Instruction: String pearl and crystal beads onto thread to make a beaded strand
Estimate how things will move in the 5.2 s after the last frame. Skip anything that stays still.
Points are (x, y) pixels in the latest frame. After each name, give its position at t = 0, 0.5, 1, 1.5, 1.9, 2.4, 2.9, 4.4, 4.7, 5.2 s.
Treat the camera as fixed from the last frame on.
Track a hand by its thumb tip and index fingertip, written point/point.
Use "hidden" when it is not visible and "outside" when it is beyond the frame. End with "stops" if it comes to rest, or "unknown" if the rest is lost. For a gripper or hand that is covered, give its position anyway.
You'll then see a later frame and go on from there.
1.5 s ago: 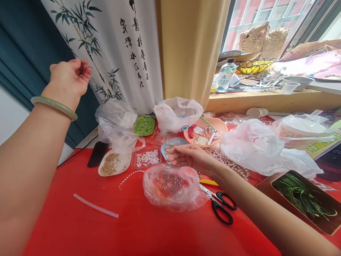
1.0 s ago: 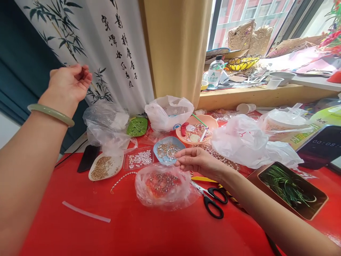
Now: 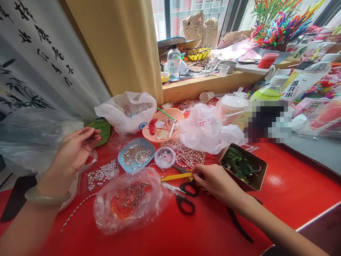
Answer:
thin clear thread with crystal beads: (191, 172) (161, 144) (157, 141) (166, 121) (170, 120) (169, 124) (155, 155) (159, 140) stops
left hand: (92, 133)/(92, 129) (151, 142)/(148, 144) (157, 140)/(155, 142) (158, 145)/(160, 146) (155, 151)/(159, 152) (158, 151)/(161, 153) (132, 181)/(136, 185) (153, 139)/(153, 139) stops
right hand: (197, 173)/(195, 178) (177, 151)/(171, 151) (159, 144)/(156, 146) (169, 123)/(166, 124) (175, 120)/(172, 118) (173, 126)/(171, 127) (158, 153)/(158, 158) (163, 141)/(161, 146) (164, 143)/(162, 147) (163, 144)/(162, 149)

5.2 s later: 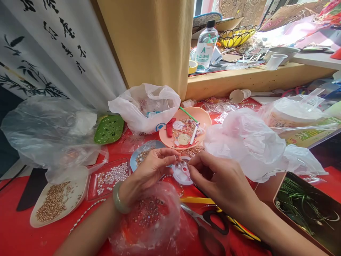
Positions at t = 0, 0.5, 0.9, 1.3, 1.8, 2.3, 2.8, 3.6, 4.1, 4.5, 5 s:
round white plastic thread spool: (184, 171) (184, 171) (184, 171) (184, 171) (184, 171) (184, 171) (184, 171) (184, 171) (185, 166) (159, 189) (127, 225)
thin clear thread with crystal beads: (184, 161) (183, 163) (183, 163) (187, 163) (188, 161) (188, 160) (188, 160) (191, 165) hidden hidden hidden
left hand: (180, 158)/(177, 156) (183, 162)/(180, 159) (183, 164)/(186, 164) (181, 165)/(183, 165) (182, 169)/(179, 176) (180, 168)/(175, 176) (178, 166)/(177, 166) (134, 173)/(141, 172) (123, 208)/(132, 199) (125, 201)/(139, 190) (121, 192)/(139, 184)
right hand: (192, 166)/(191, 174) (188, 166)/(185, 171) (184, 168)/(181, 164) (193, 164)/(191, 171) (193, 163)/(188, 166) (195, 162)/(191, 166) (193, 161)/(189, 165) (193, 165)/(195, 170) (193, 161)/(197, 168) (172, 177)/(178, 184) (153, 235)/(148, 228)

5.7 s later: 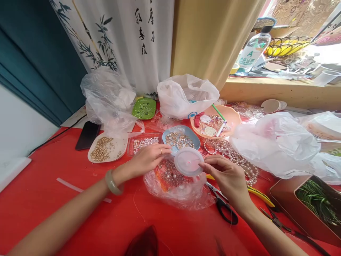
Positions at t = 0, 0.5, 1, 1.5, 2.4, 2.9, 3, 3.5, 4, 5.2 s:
round white plastic thread spool: (189, 161) (213, 153) stops
thin clear thread with crystal beads: hidden hidden hidden (205, 141) (199, 163) (197, 167) stops
left hand: (164, 155)/(173, 154) (176, 170)/(178, 173) (175, 170)/(175, 173) (182, 169)/(184, 170) (190, 163)/(188, 161) (190, 161)/(187, 162) (189, 161)/(188, 161) (189, 163)/(187, 160) stops
right hand: (200, 164)/(201, 166) (223, 156)/(224, 160) (242, 134)/(235, 130) (210, 145)/(205, 144) (207, 166)/(206, 172) (205, 172)/(204, 178) (205, 172)/(204, 178) (205, 171)/(203, 178) stops

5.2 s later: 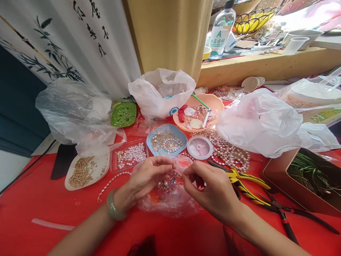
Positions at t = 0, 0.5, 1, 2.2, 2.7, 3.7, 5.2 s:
left hand: (174, 169)/(172, 164) (170, 162)/(169, 161) (170, 161)/(168, 163) (173, 165)/(171, 162) (173, 166)/(172, 163) (166, 172)/(167, 176) unknown
right hand: (190, 175)/(188, 182) (182, 168)/(185, 177) (187, 172)/(188, 182) (189, 175)/(189, 184) (188, 176)/(188, 184) (179, 171)/(183, 179) (182, 167)/(183, 175)

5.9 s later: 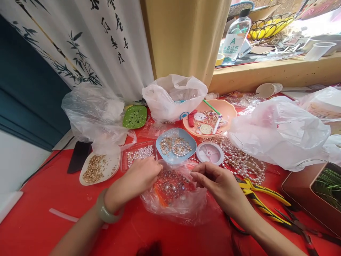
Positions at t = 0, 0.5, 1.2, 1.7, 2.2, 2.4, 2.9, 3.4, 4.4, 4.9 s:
left hand: (158, 172)/(158, 180) (159, 173)/(159, 178) (166, 177)/(165, 181) (167, 175)/(168, 179) (170, 180)/(170, 182) (165, 173)/(168, 178) unknown

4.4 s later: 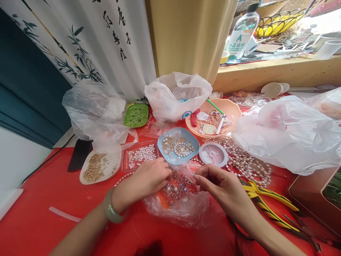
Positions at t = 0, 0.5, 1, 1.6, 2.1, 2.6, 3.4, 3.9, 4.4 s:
left hand: (166, 177)/(166, 182) (171, 178)/(172, 181) (178, 176)/(178, 176) (170, 176)/(175, 179) unknown
right hand: (194, 175)/(197, 184) (193, 178)/(194, 182) (193, 180)/(195, 187) (194, 179)/(196, 186) (194, 179)/(196, 187) (194, 180)/(196, 188) (194, 182)/(196, 190) (194, 183)/(195, 190) (192, 178)/(195, 186)

